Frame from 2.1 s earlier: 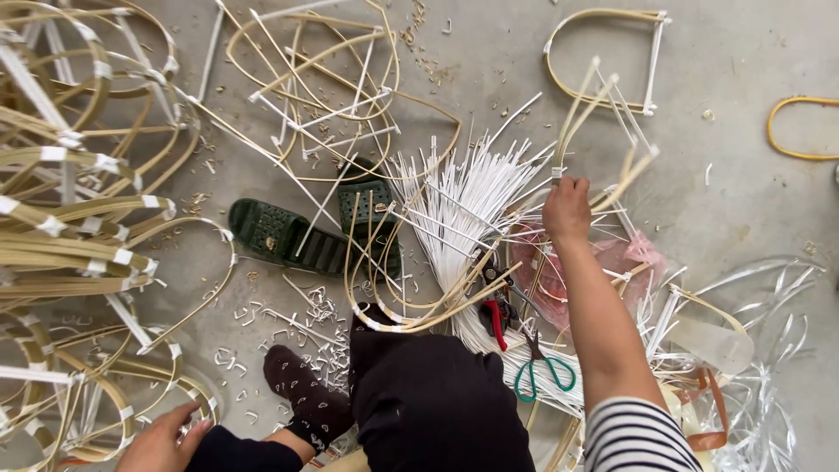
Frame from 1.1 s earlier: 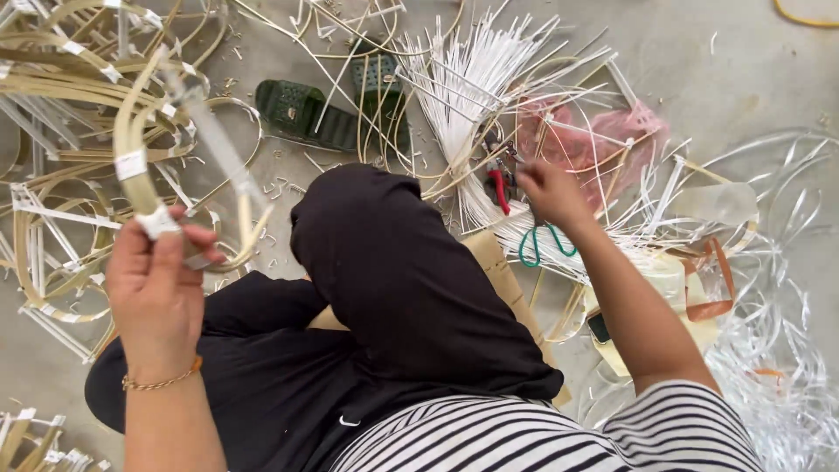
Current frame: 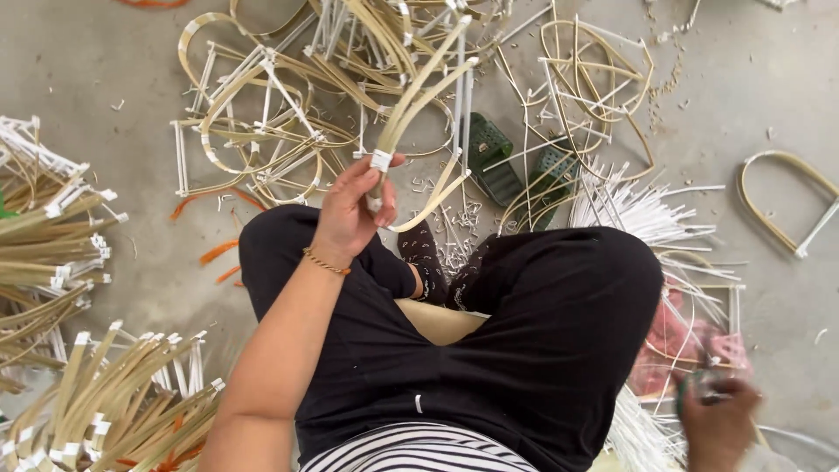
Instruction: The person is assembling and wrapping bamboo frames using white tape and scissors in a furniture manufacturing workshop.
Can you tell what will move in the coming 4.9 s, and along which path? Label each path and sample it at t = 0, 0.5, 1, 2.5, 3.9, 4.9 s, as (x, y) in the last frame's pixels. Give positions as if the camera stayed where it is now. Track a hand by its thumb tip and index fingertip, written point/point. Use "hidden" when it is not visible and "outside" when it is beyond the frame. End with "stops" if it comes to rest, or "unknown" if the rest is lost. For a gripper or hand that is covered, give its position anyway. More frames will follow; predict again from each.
bundle of taped U-shaped bamboo frames: (400, 138) (440, 165) (445, 194) (442, 189) (432, 187) (425, 195)
green-handled scissors: (704, 385) (512, 273) (476, 262) (469, 275) (467, 282) (470, 284)
left hand: (372, 171)/(396, 157) (424, 177)/(448, 177) (436, 199)/(453, 212) (414, 187)/(430, 217) (415, 185)/(432, 210) (423, 195)/(444, 210)
right hand: (678, 379)/(723, 395) (548, 238)/(496, 244) (482, 237)/(475, 268) (469, 262)/(462, 282) (458, 271)/(453, 280) (471, 265)/(457, 288)

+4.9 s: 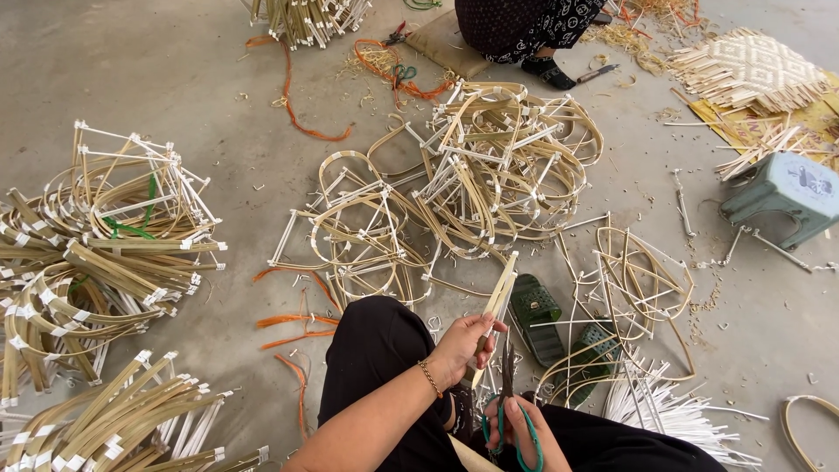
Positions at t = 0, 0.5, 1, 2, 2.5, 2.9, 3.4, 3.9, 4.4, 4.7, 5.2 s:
bundle of taped U-shaped bamboo frames: (492, 315) (499, 317) (501, 316) (503, 318) (500, 325) (499, 330) (505, 333) (510, 337) (472, 329) (481, 343) (484, 348)
green-handled scissors: (509, 406) (511, 413) (510, 417) (511, 416) (510, 427) (506, 426) (507, 424) (510, 425) (497, 433) stops
left hand: (490, 314)/(503, 332) (498, 323)/(512, 340) (499, 323)/(512, 341) (499, 326)/(512, 343) (483, 321)/(514, 346) (493, 339)/(515, 344) (495, 349)/(520, 352) (498, 358)/(519, 370) (475, 312)/(493, 312) (479, 323)/(501, 327) (485, 329)/(506, 333)
right hand: (510, 393)/(489, 414) (510, 399)/(498, 429) (508, 400)/(498, 434) (508, 403)/(499, 435) (520, 410)/(489, 440) (516, 411)/(485, 442) (518, 407)/(488, 442) (514, 410)/(494, 447) (505, 425)/(484, 461) stops

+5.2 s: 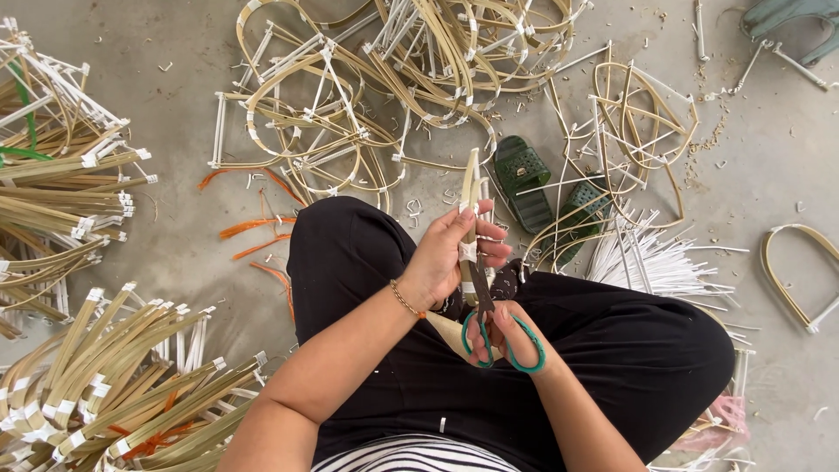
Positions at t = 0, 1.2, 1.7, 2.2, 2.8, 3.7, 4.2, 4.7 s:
bundle of taped U-shaped bamboo frames: (468, 229) (478, 234) (467, 230) (460, 253) (453, 249) (474, 238) (504, 232) (515, 237)
green-handled scissors: (489, 315) (495, 313) (519, 302) (486, 328) (486, 333) (501, 296) hidden hidden
left hand: (467, 208)/(492, 208) (468, 227)/(499, 225) (477, 225)/(500, 223) (457, 199)/(483, 204) (448, 194)/(473, 193) (468, 191)/(493, 188) (498, 224)/(510, 219) (498, 225)/(510, 241)
right hand: (501, 307)/(472, 337) (503, 302)/(491, 345) (536, 297)/(506, 323) (500, 320)/(472, 349) (498, 321)/(477, 354) (501, 278)/(499, 310) unknown

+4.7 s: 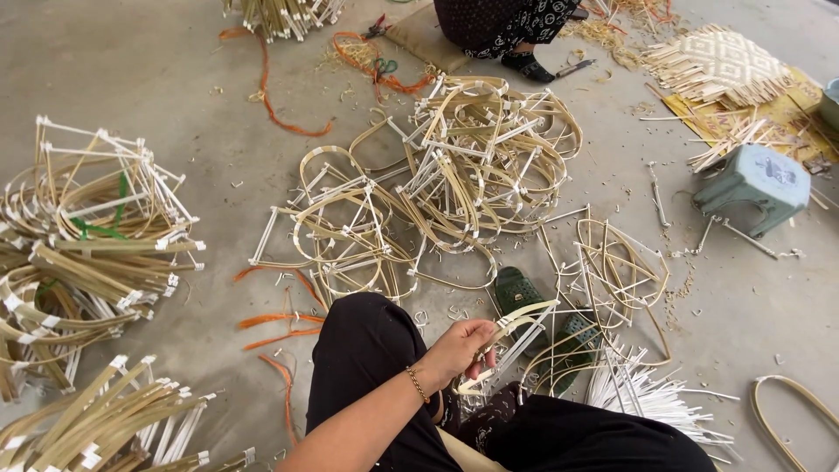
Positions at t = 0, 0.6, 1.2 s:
bundle of taped U-shaped bamboo frames: (506, 338) (496, 385) (498, 407)
left hand: (491, 326)/(502, 342) (501, 355)/(502, 369) (492, 390)/(488, 395)
right hand: (811, 461)/(794, 449) (519, 366)/(524, 386) (494, 418)/(533, 421)

